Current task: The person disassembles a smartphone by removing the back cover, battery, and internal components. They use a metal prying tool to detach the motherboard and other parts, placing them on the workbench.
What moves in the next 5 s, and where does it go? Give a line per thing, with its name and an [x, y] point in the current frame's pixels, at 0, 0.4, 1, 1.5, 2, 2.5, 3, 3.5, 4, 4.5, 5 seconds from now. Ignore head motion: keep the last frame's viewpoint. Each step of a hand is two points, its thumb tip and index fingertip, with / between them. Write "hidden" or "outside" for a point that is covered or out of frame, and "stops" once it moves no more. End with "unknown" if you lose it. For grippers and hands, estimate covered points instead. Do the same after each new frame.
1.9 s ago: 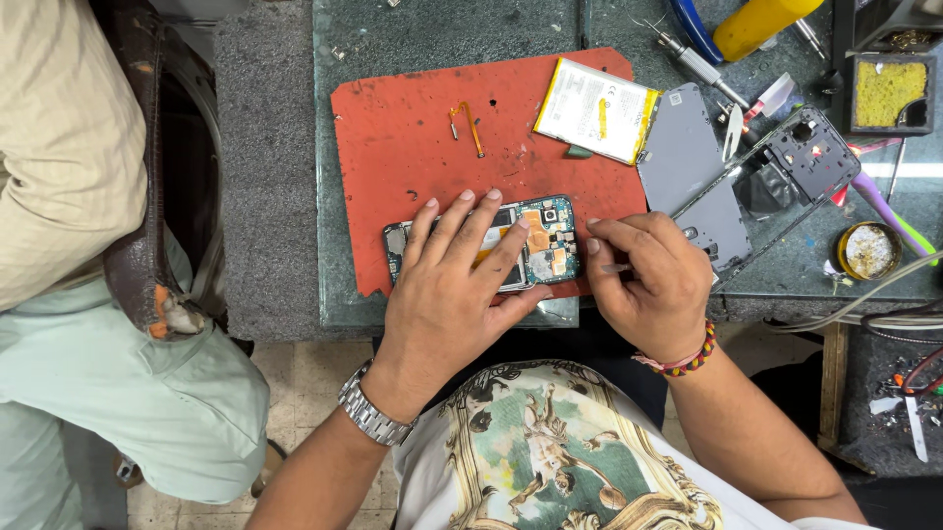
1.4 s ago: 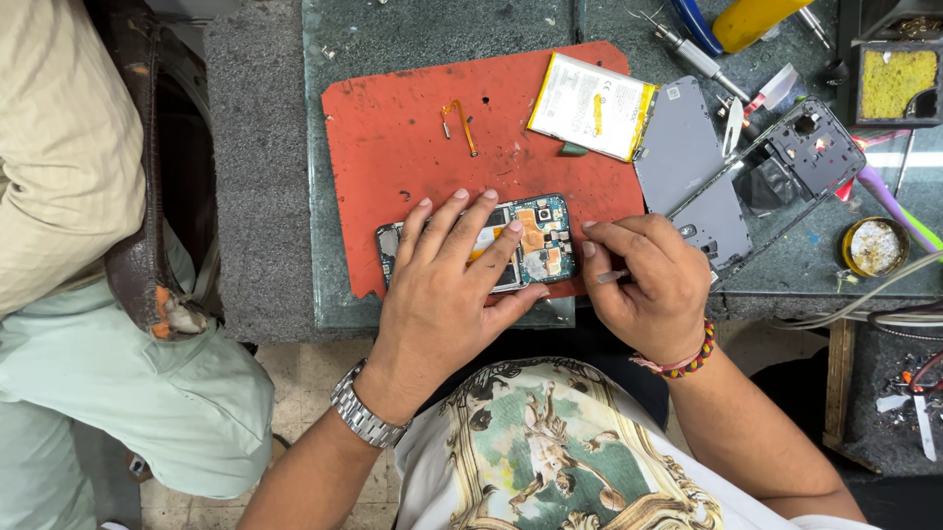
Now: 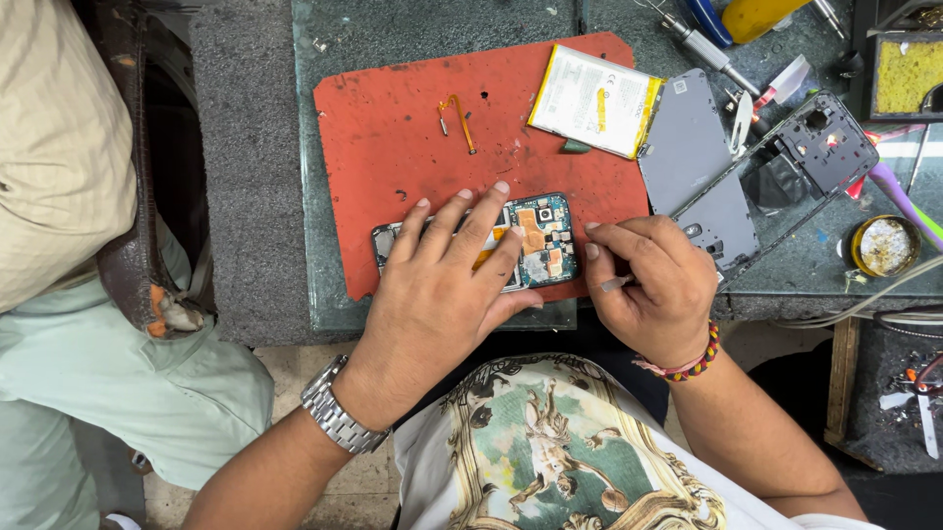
left hand: [536, 306]/[515, 233] [534, 304]/[519, 235] [534, 309]/[519, 230] [530, 305]/[513, 257] [532, 307]/[526, 253] [537, 311]/[526, 257] [533, 305]/[520, 257] stops

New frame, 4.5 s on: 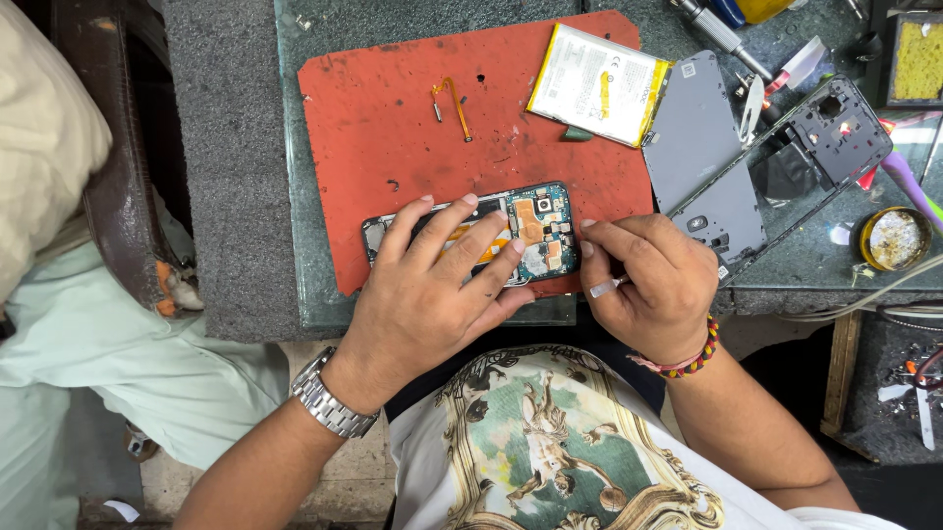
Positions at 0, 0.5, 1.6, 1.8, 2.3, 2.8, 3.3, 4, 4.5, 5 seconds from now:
left hand: [525, 303]/[516, 247] [522, 304]/[516, 246] [520, 303]/[512, 256] [522, 304]/[513, 254] [521, 301]/[511, 247] [527, 306]/[514, 246] [553, 332]/[525, 263] [529, 327]/[517, 250] [528, 323]/[515, 272] [526, 314]/[516, 256]

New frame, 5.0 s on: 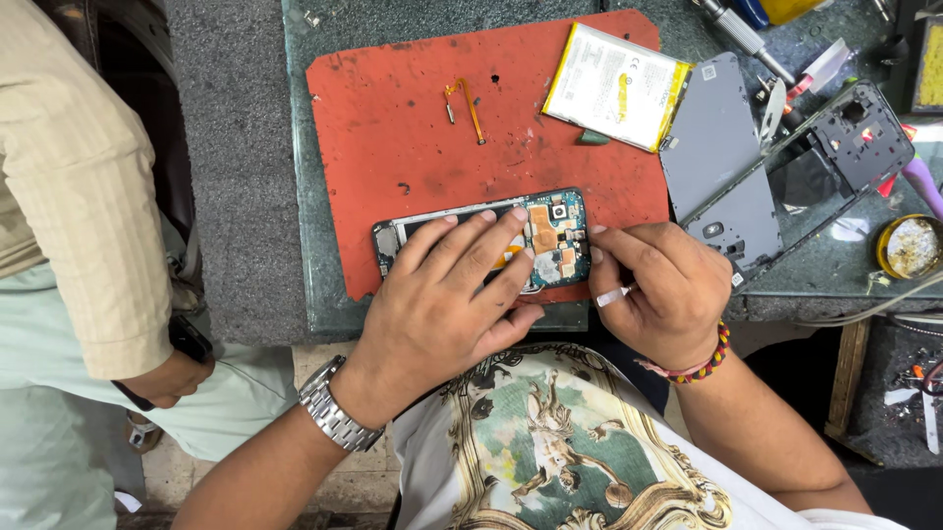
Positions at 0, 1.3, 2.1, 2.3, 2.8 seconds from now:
left hand: [534, 315]/[526, 257] [513, 295]/[515, 276] [501, 321]/[508, 293] [501, 319]/[512, 287] [514, 317]/[524, 279]

